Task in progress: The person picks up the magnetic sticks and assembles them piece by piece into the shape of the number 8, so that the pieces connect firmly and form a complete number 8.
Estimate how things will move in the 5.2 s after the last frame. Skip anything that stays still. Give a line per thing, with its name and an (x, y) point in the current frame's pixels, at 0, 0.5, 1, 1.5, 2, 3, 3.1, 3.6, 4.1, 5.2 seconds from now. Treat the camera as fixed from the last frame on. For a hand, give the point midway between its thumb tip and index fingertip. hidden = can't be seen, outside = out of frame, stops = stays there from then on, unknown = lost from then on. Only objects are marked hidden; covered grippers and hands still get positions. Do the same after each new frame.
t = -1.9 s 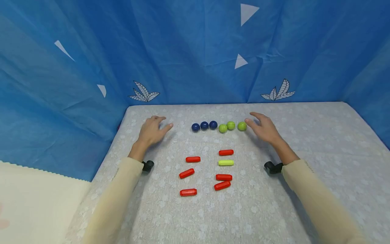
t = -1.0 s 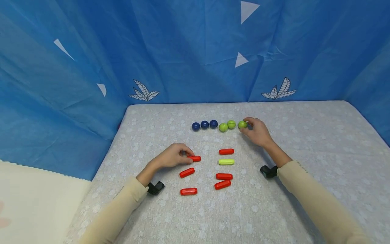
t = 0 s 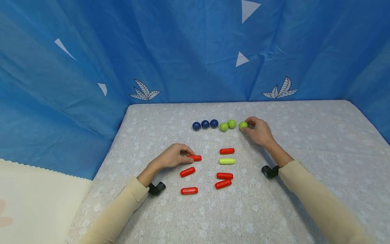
green magnetic ball: (243, 126) (226, 136) (221, 142) stops
red magnetic stick: (194, 158) (195, 158) (195, 158) (196, 155) (208, 141) stops
blue magnetic ball: (196, 126) (196, 126) (196, 126) (196, 126) (196, 126) (196, 126) (196, 126) (196, 126) (196, 126) (194, 137)
left hand: (194, 160) (194, 160) (194, 160) (196, 158) (208, 143) (208, 142) (208, 141) (198, 122) (196, 126) (195, 137)
right hand: (244, 126) (226, 136) (220, 143) stops

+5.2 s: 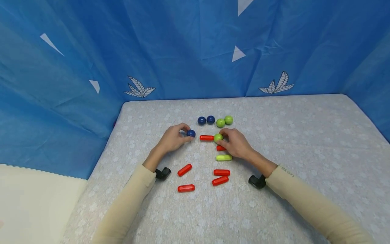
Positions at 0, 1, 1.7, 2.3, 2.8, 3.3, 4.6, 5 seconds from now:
red magnetic stick: (185, 170) (185, 170) (185, 170) (185, 170) (185, 169) (185, 167) (193, 147) (193, 147)
left hand: (191, 135) (195, 139) (195, 139) (187, 155) (188, 171) (188, 166) (193, 143) (193, 143)

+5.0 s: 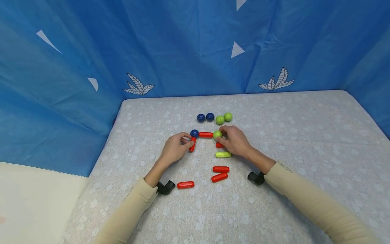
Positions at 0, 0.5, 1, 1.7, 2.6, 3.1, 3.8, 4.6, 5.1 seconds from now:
blue magnetic ball: (201, 118) (201, 118) (201, 118) (201, 118) (200, 119) (196, 120) (186, 145) (191, 156) (191, 155)
left hand: (193, 140) (192, 140) (188, 129) (200, 117) (200, 118) (196, 119) (186, 146) (191, 158) (191, 157)

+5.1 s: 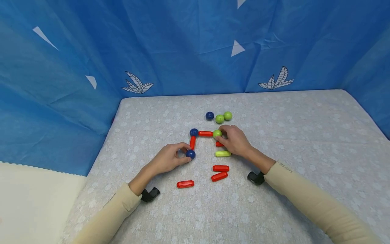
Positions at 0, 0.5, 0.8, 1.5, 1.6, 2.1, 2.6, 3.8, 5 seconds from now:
lime green magnetic stick: (223, 154) (223, 154) (223, 154) (223, 154) (223, 154) (223, 154) (223, 154) (208, 158) (203, 157)
right hand: (217, 136) (217, 136) (217, 136) (217, 136) (217, 139) (219, 154) (221, 156) (206, 160) (201, 160)

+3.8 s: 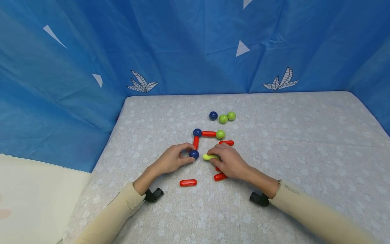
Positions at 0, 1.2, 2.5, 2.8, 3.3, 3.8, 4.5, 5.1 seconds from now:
green magnetic ball: (232, 116) (232, 116) (232, 116) (232, 116) (231, 116) (232, 116) (229, 139) (224, 155)
right hand: (209, 160) (204, 159) (231, 114) (233, 112) (232, 115) (233, 115) (229, 140) (224, 157)

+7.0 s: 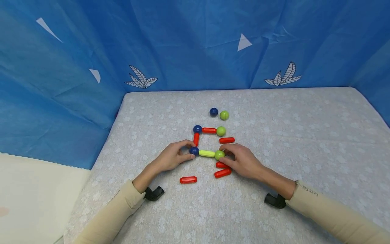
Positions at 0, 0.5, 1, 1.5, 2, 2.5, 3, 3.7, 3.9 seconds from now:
right hand: (219, 157) (221, 153) (223, 145) (223, 146) (224, 147) (224, 145) (221, 145) stops

